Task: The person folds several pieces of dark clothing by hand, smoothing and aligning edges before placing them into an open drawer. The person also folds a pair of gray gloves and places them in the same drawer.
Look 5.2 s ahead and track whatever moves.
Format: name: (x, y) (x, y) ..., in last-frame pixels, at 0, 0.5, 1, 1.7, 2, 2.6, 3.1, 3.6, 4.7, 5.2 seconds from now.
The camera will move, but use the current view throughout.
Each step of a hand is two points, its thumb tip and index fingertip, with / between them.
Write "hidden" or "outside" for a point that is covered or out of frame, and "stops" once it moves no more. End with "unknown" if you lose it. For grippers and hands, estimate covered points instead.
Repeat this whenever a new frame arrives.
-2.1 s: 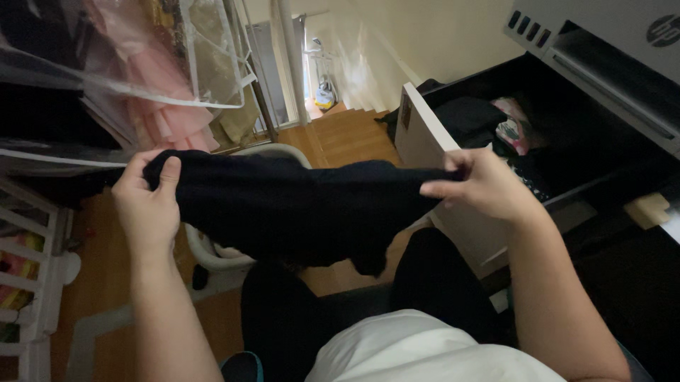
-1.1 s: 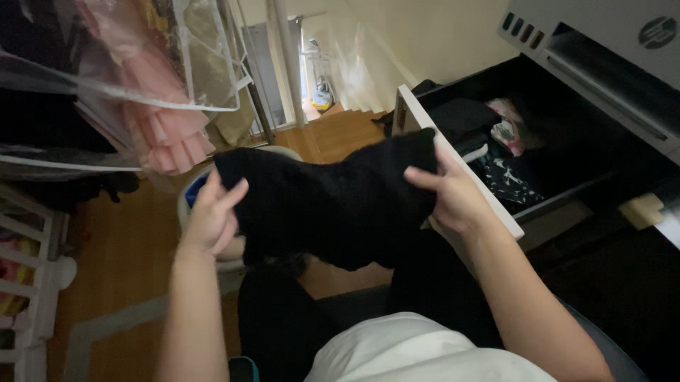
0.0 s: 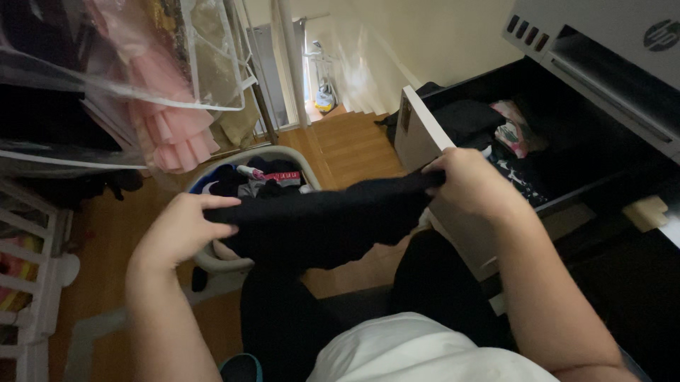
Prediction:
black garment: (324, 223) (322, 200) (317, 191) (308, 254) (285, 222) (339, 211) (313, 230) (358, 223) (350, 197) (352, 213)
left hand: (234, 233)/(242, 202) (213, 196)/(212, 175) (120, 185)/(136, 175) (268, 178)/(264, 174) (240, 168)/(235, 165) (264, 154)/(269, 156) (260, 161)/(263, 157) (292, 182)/(340, 195) (311, 198)/(306, 175) (310, 184)/(325, 184)
right hand: (433, 192)/(425, 170) (442, 166)/(435, 158) (501, 147)/(497, 144) (314, 183)/(313, 141) (312, 311)/(318, 183) (388, 212)/(363, 183) (354, 250)/(345, 215) (396, 185)/(377, 188) (399, 201)/(403, 182) (385, 206)/(377, 195)

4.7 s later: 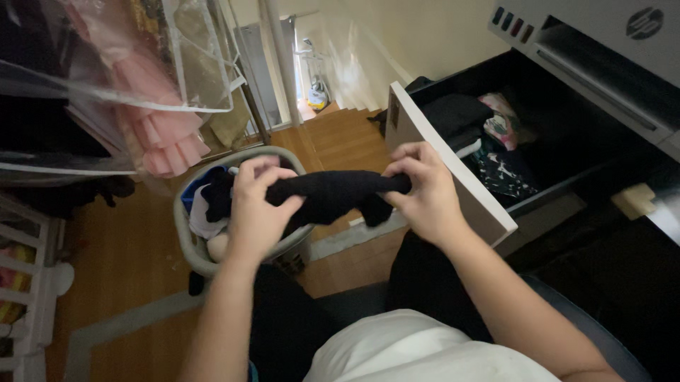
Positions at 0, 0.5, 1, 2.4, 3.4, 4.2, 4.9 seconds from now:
black garment: (338, 194) (341, 210) (350, 212) (351, 229) (333, 209) (355, 223) (356, 212)
left hand: (298, 198)/(291, 175) (297, 183)/(313, 182) (317, 209)/(317, 179) (335, 206)/(326, 197) (377, 230)/(374, 224) (333, 197)/(305, 176) (323, 217)/(328, 184)
right hand: (387, 196)/(390, 176) (374, 201)/(366, 191) (381, 196)/(366, 194) (376, 210)/(354, 209) (395, 189)/(363, 197) (381, 196)/(361, 206) (375, 212)/(367, 192)

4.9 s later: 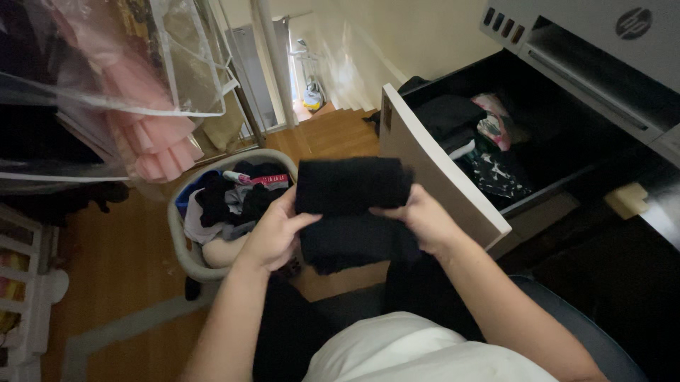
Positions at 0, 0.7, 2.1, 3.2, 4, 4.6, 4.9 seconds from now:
black garment: (354, 212) (361, 216) (358, 211) (350, 222) (347, 211) (329, 177) (335, 178)
left hand: (320, 218)/(326, 184) (313, 235)/(326, 239) (322, 197)/(326, 201) (324, 189)/(307, 166) (276, 187)/(282, 165) (184, 166)/(182, 155) (197, 168)/(198, 157)
right hand: (373, 212)/(364, 192) (385, 206)/(370, 169) (384, 190)/(388, 184) (379, 221)/(365, 201) (405, 183)/(408, 159) (464, 127)/(484, 129) (473, 118)/(493, 121)

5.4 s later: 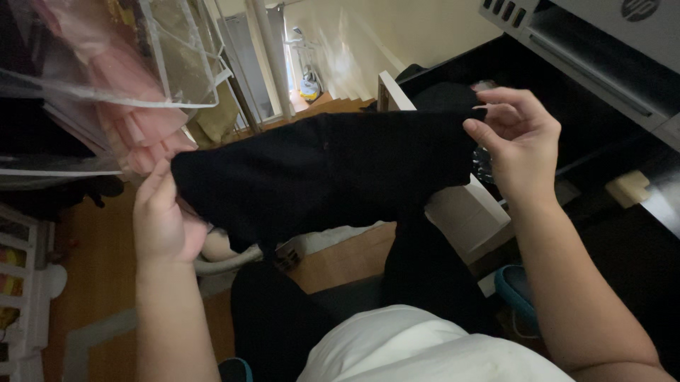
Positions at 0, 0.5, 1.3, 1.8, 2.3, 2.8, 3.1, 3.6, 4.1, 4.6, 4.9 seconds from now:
black garment: (327, 173) (318, 172) (331, 186) (343, 207) (373, 238) (343, 207) (328, 225) (285, 207) (288, 216) (282, 211) (283, 210)
left hand: (180, 164)/(192, 152) (160, 165)/(166, 146) (190, 185)/(180, 174) (275, 186)/(283, 173) (366, 225)/(369, 210) (293, 209)/(289, 169) (319, 190)/(311, 182) (226, 164)/(226, 158) (224, 162)/(242, 172) (207, 163)/(218, 161) (202, 165)/(217, 162)
right hand: (464, 122)/(480, 105) (461, 130)/(468, 116) (477, 125)/(480, 120) (418, 175)/(412, 170) (391, 218)/(385, 184) (364, 174)/(361, 159) (318, 198)/(314, 156) (369, 212)/(360, 205) (366, 223)/(353, 209) (362, 231)/(345, 220) (361, 234)/(351, 218)

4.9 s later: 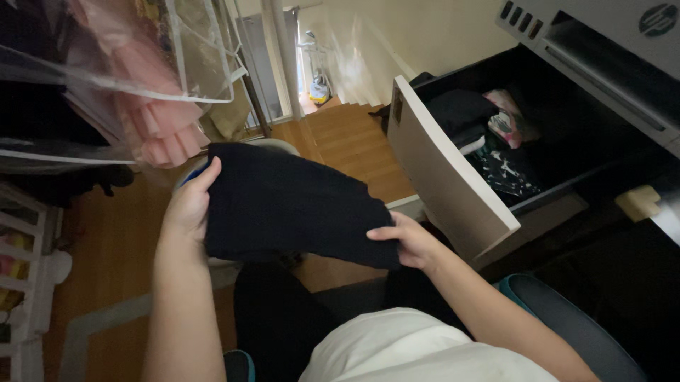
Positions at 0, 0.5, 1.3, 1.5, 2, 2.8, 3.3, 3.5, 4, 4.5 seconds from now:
black garment: (294, 207) (301, 195) (353, 216) (356, 219) (365, 228) (371, 261) (358, 216) (356, 209) (358, 214) (363, 207)
left hand: (217, 159)/(232, 157) (253, 154)/(289, 152) (313, 174)/(334, 175) (324, 183)/(331, 185) (325, 195)/(330, 183) (346, 211)/(323, 172) (315, 182)/(312, 183) (313, 181)/(312, 182) (301, 183)/(320, 183) (360, 200)/(324, 172)
right hand: (371, 233)/(360, 217) (381, 217)/(389, 197) (412, 182)/(362, 195) (419, 194)/(360, 207) (401, 222)/(378, 213) (388, 241)/(367, 219) (384, 208)/(384, 194) (393, 187)/(383, 183) (384, 206)/(377, 196) (375, 207)/(365, 196)

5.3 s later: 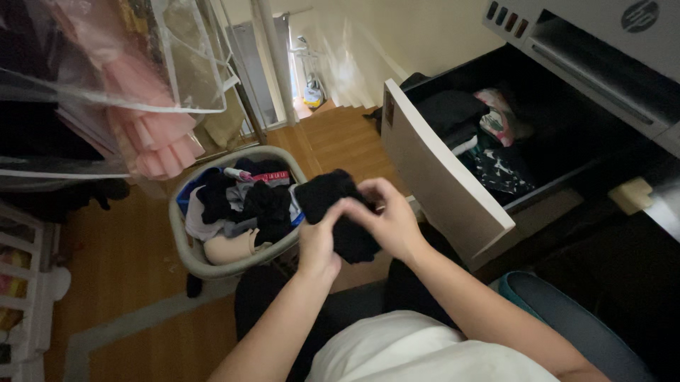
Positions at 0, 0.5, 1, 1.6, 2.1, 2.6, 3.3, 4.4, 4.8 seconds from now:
black garment: (340, 212) (350, 204) (358, 206) (355, 208) (357, 204) (378, 220) (469, 92) (436, 101) (441, 97)
left hand: (340, 201)/(337, 191) (337, 204)/(312, 168) (336, 198)/(330, 171) (333, 193)/(324, 174) (335, 191)/(339, 186) (347, 196)/(344, 193) (435, 66)/(426, 72) (446, 141)/(435, 104) (444, 125)/(440, 119)
right hand: (348, 207)/(360, 192) (365, 211)/(368, 202) (386, 187)/(382, 181) (380, 225)/(368, 188) (380, 208)/(385, 192) (391, 172)/(407, 168) (499, 58)/(500, 65) (448, 117)/(439, 103) (450, 109)/(447, 96)

